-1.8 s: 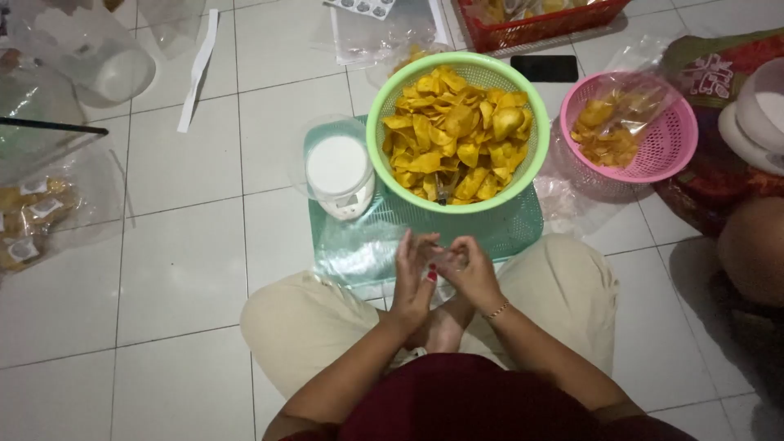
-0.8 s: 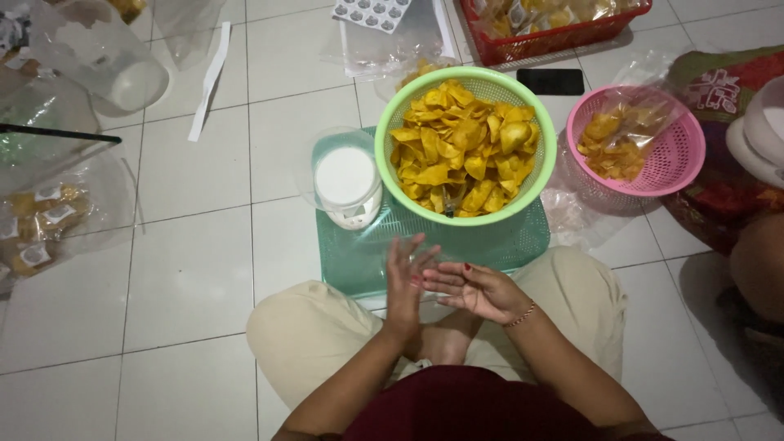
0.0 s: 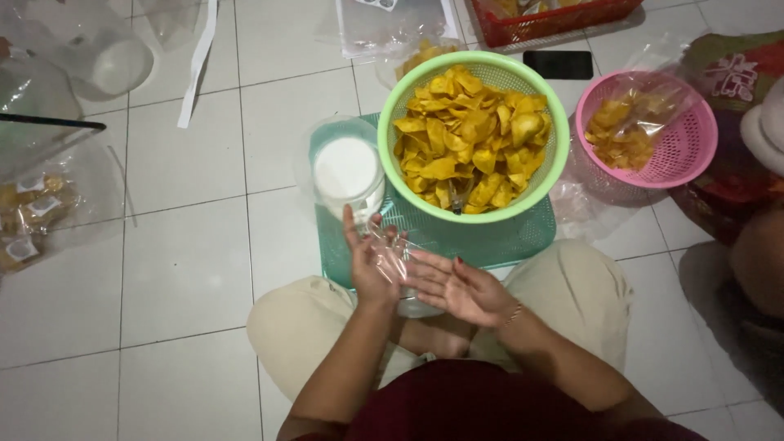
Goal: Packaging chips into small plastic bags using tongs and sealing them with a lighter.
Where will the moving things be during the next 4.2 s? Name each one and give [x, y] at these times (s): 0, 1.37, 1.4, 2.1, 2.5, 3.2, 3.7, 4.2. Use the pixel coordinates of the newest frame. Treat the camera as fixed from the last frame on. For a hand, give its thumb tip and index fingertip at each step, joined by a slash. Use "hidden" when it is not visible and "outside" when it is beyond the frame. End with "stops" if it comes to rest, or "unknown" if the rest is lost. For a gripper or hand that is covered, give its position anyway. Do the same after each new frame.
small clear plastic bag: [392, 257] [370, 263] [370, 264] [371, 266] [377, 264] [405, 255] [418, 235] [423, 221]
metal tongs: [457, 196] [473, 191] [475, 191] [506, 163] [554, 152] [590, 153] [540, 189] [561, 166]
clear bag filled with chips: hidden hidden hidden [472, 177] [484, 175] [493, 149] [479, 174] [481, 155]
left hand: [369, 238]/[344, 208] [352, 251]/[346, 226] [352, 252]/[347, 226] [354, 253]/[350, 228] [364, 251]/[362, 221] [387, 228]/[399, 204] [405, 216]/[414, 177] [407, 199]/[416, 164]
right hand: [456, 256]/[414, 253] [482, 205]/[467, 190] [482, 202]/[473, 190] [525, 169]/[517, 161] [587, 151]/[598, 132] [641, 166]/[657, 155] [574, 201]/[581, 187] [606, 182]/[599, 157]

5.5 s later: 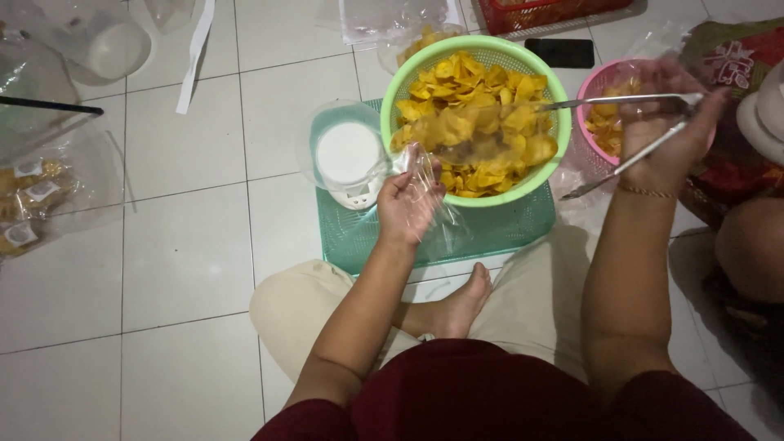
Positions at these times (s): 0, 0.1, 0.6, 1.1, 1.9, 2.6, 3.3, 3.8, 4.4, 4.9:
small clear plastic bag: [425, 196] [426, 197] [420, 214] [413, 235] [418, 212] [444, 298] [393, 247] [407, 261] [381, 264] [373, 247]
metal tongs: [631, 129] [643, 143] [616, 133] [584, 149] [537, 241] [487, 227] [434, 230] [436, 228] [546, 111] [534, 117]
clear bag filled with chips: [478, 132] [479, 134] [510, 123] [493, 162] [507, 158] stops
left hand: [405, 177]/[415, 144] [408, 178]/[417, 144] [418, 204]/[429, 164] [398, 211]/[414, 177] [379, 179]/[373, 150] [427, 243]/[441, 225] [389, 217]/[384, 193] [410, 233]/[402, 213] [347, 219]/[369, 199] [340, 216]/[355, 196]
right hand: [727, 94]/[681, 77] [728, 106]/[706, 107] [574, 121]/[587, 113] [546, 155]/[551, 156] [499, 243]/[504, 228] [490, 287]/[491, 265] [463, 255]/[481, 208] [439, 259]/[471, 189] [551, 137]/[558, 122] [548, 137]/[557, 110]

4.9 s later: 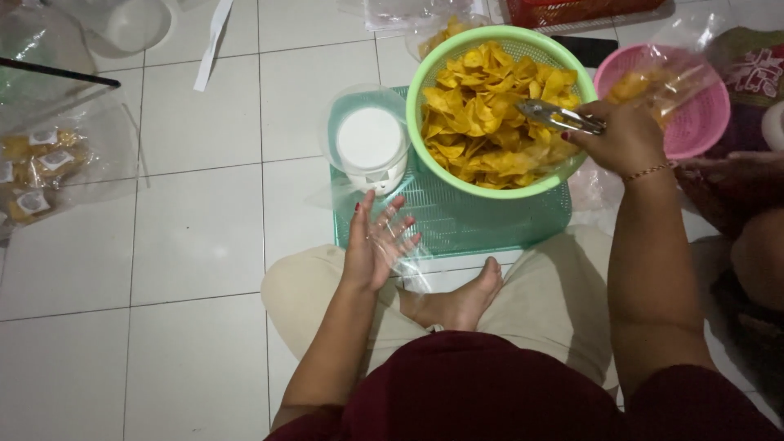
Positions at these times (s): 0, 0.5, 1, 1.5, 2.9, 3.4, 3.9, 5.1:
small clear plastic bag: [390, 239] [404, 187] [415, 180] [444, 190] [429, 214] [427, 219] [426, 222] [426, 226]
metal tongs: [560, 118] [576, 156] [501, 199] [482, 200] [479, 222] [473, 224] [469, 231] [451, 243]
yellow chip: hidden [503, 138] [445, 179] [433, 162] [416, 196] [417, 194] [415, 206] [412, 218]
left hand: [359, 206]/[373, 186] [355, 155]/[376, 151] [364, 144]/[385, 143] [447, 173]/[457, 158] [403, 189]/[397, 166] [424, 203]/[414, 179] [402, 202]/[401, 178] [403, 215]/[393, 189]
right hand: [573, 139]/[584, 112] [577, 177]/[580, 148] [518, 216]/[519, 188] [493, 216]/[496, 187] [496, 241]/[494, 214] [489, 241]/[488, 216] [488, 249]/[485, 223] [466, 267]/[468, 231]

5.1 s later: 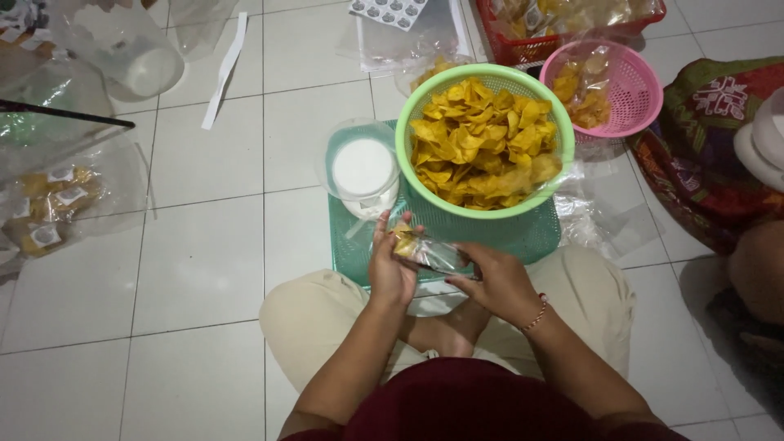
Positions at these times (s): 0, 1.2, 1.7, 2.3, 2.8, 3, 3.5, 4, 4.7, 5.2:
small clear plastic bag: [416, 245] [415, 248] [351, 236] [352, 242] [353, 245] [355, 245] [362, 251] [364, 254] [396, 245] [395, 253]
metal tongs: [439, 260] [437, 254] [484, 231] [528, 161] [492, 170] [494, 169] [486, 161] [492, 156] [549, 149] [581, 146]
yellow chip: [403, 238] [401, 238] [346, 231] [349, 236] [349, 242] [351, 242] [358, 248] [363, 253] [399, 247] [398, 254]
left hand: [394, 235]/[385, 212] [395, 234]/[386, 217] [329, 229]/[327, 210] [333, 237]/[336, 212] [332, 240]/[337, 216] [335, 241]/[339, 217] [341, 245]/[347, 226] [347, 248]/[352, 227] [384, 239]/[397, 226] [381, 246]/[398, 233]
right hand: [454, 282]/[454, 247] [453, 274]/[450, 249] [490, 262]/[497, 211] [537, 181]/[575, 136] [482, 176]/[504, 134] [475, 178]/[515, 132] [461, 175]/[489, 130] [466, 166]/[499, 124] [526, 156]/[540, 143] [562, 153]/[582, 133]

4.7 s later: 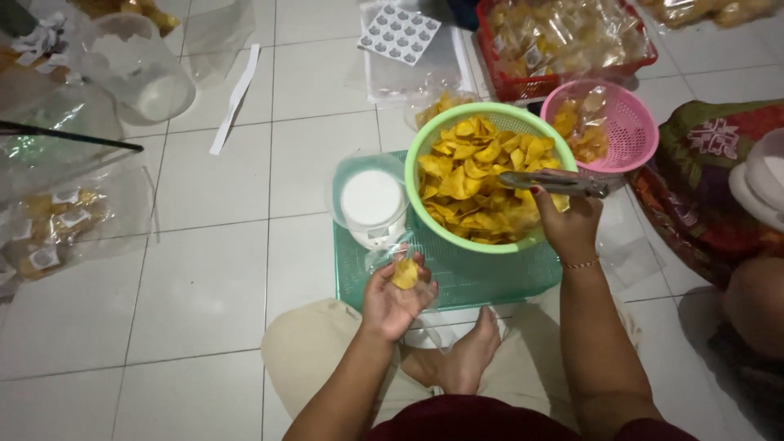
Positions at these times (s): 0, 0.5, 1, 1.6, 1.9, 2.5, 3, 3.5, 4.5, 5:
small clear plastic bag: [403, 271] [402, 279] [400, 289] [403, 285] [403, 268] [408, 212] [425, 231] [417, 247] [400, 254] [402, 257]
metal tongs: [554, 183] [585, 181] [581, 186] [586, 170] [559, 151] [618, 209] [522, 305] [488, 305] [466, 298] [464, 299]
yellow chip: [405, 273] [405, 280] [402, 291] [405, 285] [407, 273] [406, 206] [423, 222] [410, 232] [376, 231] [383, 243]
yellow chip: hidden hidden hidden hidden hidden [518, 174] [450, 255] [433, 260] [402, 246] [403, 254]
left hand: [391, 264]/[404, 252] [388, 271]/[405, 259] [388, 283]/[401, 262] [392, 280]/[407, 255] [392, 269]/[410, 250] [387, 201]/[396, 183] [402, 212]/[413, 195] [399, 234]/[415, 219] [396, 252]/[404, 238] [385, 251]/[400, 241]
right hand: [532, 188]/[545, 176] [567, 186]/[586, 168] [561, 192]/[582, 179] [567, 172]/[585, 161] [544, 153]/[557, 145] [624, 211]/[637, 199] [508, 307]/[505, 296] [477, 310]/[473, 293] [452, 312]/[455, 288] [463, 313]/[454, 291]

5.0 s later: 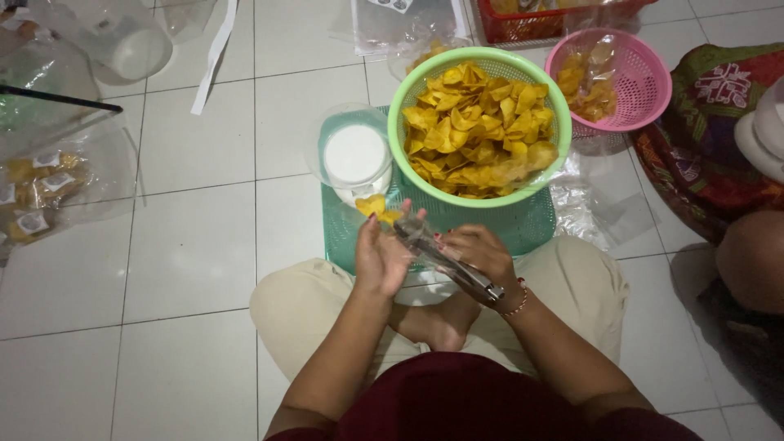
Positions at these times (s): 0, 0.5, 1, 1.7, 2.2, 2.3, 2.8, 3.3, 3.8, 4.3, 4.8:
small clear plastic bag: [390, 220] [381, 229] [358, 228] [340, 234] [360, 238] [361, 237] [356, 236] [348, 234] [344, 239] [348, 242] [351, 243]
metal tongs: [448, 261] [435, 266] [435, 265] [471, 266] [473, 265] [474, 267] [472, 268] [478, 265] [544, 200] [517, 188] [512, 191]
yellow chip: [370, 206] [364, 211] [332, 210] [304, 217] [334, 215] [335, 214] [330, 213] [323, 215] [321, 224] [326, 225] [331, 226]
yellow chip: [391, 217] [380, 226] [355, 223] [329, 229] [357, 230] [356, 230] [353, 229] [345, 231] [342, 235] [346, 238] [352, 240]
left hand: [372, 214]/[388, 204] [366, 220]/[382, 209] [342, 218]/[355, 207] [314, 222]/[328, 209] [342, 223]/[356, 213] [341, 224]/[355, 214] [337, 224]/[350, 213] [330, 225]/[342, 214] [327, 229]/[336, 218] [329, 231]/[344, 220] [334, 231]/[348, 223]
right hand: [446, 274]/[439, 253] [428, 274]/[427, 257] [425, 280]/[428, 258] [456, 278]/[466, 249] [457, 273]/[465, 256] [457, 273]/[465, 256] [456, 275]/[463, 259] [458, 273]/[467, 253] [518, 206]/[548, 184] [496, 204]/[537, 174] [491, 198]/[516, 179]

